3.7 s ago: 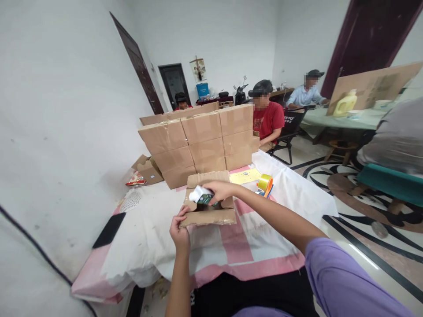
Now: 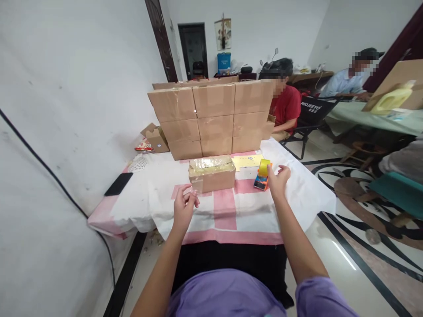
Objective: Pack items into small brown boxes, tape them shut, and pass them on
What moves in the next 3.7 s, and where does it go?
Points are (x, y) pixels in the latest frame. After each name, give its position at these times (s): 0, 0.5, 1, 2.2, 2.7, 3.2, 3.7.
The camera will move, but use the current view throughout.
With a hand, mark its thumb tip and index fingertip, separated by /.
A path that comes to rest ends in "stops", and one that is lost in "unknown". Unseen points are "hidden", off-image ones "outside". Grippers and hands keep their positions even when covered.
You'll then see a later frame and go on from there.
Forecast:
small brown cardboard box: (212, 174) (212, 174) (212, 174) (211, 176) (210, 175) (210, 175) (276, 127)
strip of clear tape: (190, 196) (216, 188) (186, 174) (192, 171) (193, 171) hidden hidden
left hand: (195, 192)/(192, 187) (214, 195)/(210, 191) (186, 191)/(178, 181) (189, 174)/(191, 182) (188, 178)/(189, 180) (195, 176)/(189, 167) (189, 178)/(184, 174)
right hand: (266, 165)/(272, 166) (218, 179)/(218, 182) (189, 161)/(193, 161) (195, 163)/(196, 165) (195, 164)/(197, 161) (222, 181)/(224, 158) (278, 146)/(298, 132)

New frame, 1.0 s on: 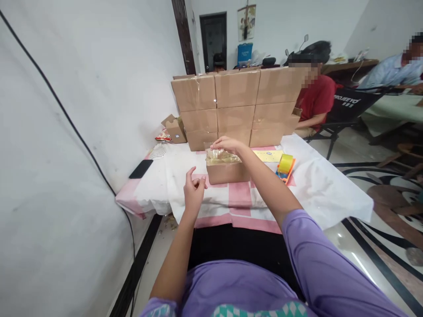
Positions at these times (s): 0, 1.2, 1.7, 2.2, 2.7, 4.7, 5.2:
small brown cardboard box: (228, 166) (228, 167) (228, 165) (227, 165) (307, 117) (307, 98) (307, 98)
small brown cardboard box: (174, 129) (174, 129) (174, 129) (174, 129) (174, 129) hidden (211, 171)
left hand: (204, 177)/(196, 167) (207, 162)/(208, 170) (206, 166)/(206, 168) (212, 165)/(207, 156) (206, 168)/(201, 164) unknown
right hand: (208, 149)/(212, 149) (213, 153)/(213, 155) (213, 154)/(214, 151) (240, 172)/(243, 149) (306, 138)/(333, 123) (308, 166)/(313, 164) (281, 163)/(282, 154)

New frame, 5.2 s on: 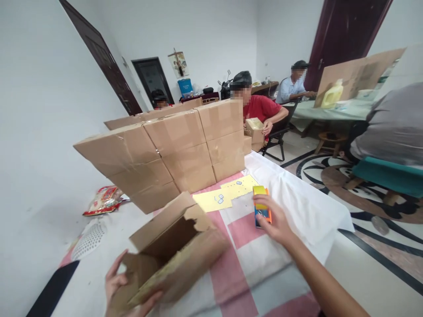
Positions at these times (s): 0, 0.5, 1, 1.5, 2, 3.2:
small brown cardboard box: (173, 257) (200, 251) (209, 262) (214, 271) (220, 266) (211, 257)
left hand: (156, 284)/(127, 283) (163, 278)/(158, 256) (171, 283)/(165, 248) (173, 261)/(165, 242) (219, 276)/(216, 250) (216, 277)/(219, 263)
right hand: (258, 213)/(254, 201) (229, 225)/(223, 218) (232, 225)/(227, 213) (239, 225)/(235, 203) (277, 207)/(282, 195) (218, 244)/(210, 218)

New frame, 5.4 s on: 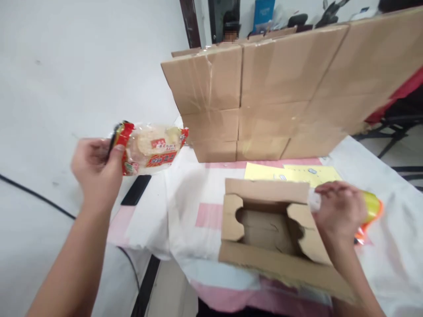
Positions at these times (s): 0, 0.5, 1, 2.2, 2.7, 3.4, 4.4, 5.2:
small brown cardboard box: (274, 233) (291, 294) (286, 264) (296, 273) outside (322, 311) outside outside
red and clear snack bag: (149, 148) (280, 186) (261, 192) (270, 229) (276, 237) (286, 250) (305, 272) hidden
left hand: (125, 147)/(109, 145) (250, 238)/(200, 193) (249, 214)/(237, 203) (233, 213)/(233, 202) (239, 228)/(239, 220) (237, 236)/(239, 228) (263, 303)/(253, 246) outside/(327, 280)
right hand: (370, 191)/(364, 178) (331, 233)/(345, 194) (299, 227)/(316, 205) (295, 254)/(309, 249) outside/(355, 252) (312, 282)/(311, 261) (375, 259)/(363, 222) (413, 298)/(350, 263)

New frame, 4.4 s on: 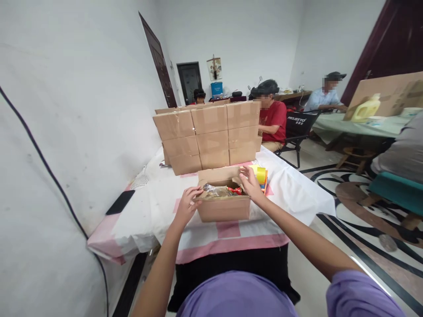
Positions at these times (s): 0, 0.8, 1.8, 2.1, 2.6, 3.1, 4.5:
small brown cardboard box: (223, 197) (223, 196) (222, 195) (222, 196) (213, 185) stops
left hand: (201, 199)/(202, 191) (231, 203)/(227, 186) (232, 199)/(232, 191) (236, 201)/(231, 184) (224, 191)/(223, 176) stops
right hand: (240, 173)/(242, 166) (246, 178)/(239, 183) (242, 185)/(236, 182) (252, 185)/(248, 180) (257, 176)/(258, 176) stops

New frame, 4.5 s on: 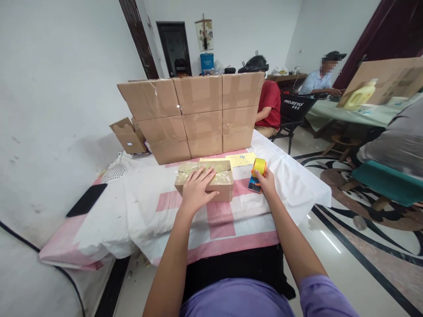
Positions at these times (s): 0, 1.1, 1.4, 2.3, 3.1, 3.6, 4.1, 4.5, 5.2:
orange and blue tape dispenser with yellow roll: (257, 175) (254, 191) (265, 188) outside (272, 180) (265, 179) (269, 176) (269, 172) (274, 167)
strip of clear tape: hidden (249, 216) (248, 227) hidden hidden (209, 254) (207, 256) (207, 256) (210, 258)
left hand: (216, 189)/(216, 172) (253, 214)/(257, 223) (251, 228)/(253, 237) unknown
right hand: (255, 170)/(255, 168) (267, 173)/(257, 184) (288, 167)/(273, 170) outside (271, 160)/(270, 171) (256, 165)/(265, 165) (268, 162)/(270, 158) (269, 157)/(272, 157) (268, 155)/(273, 150)

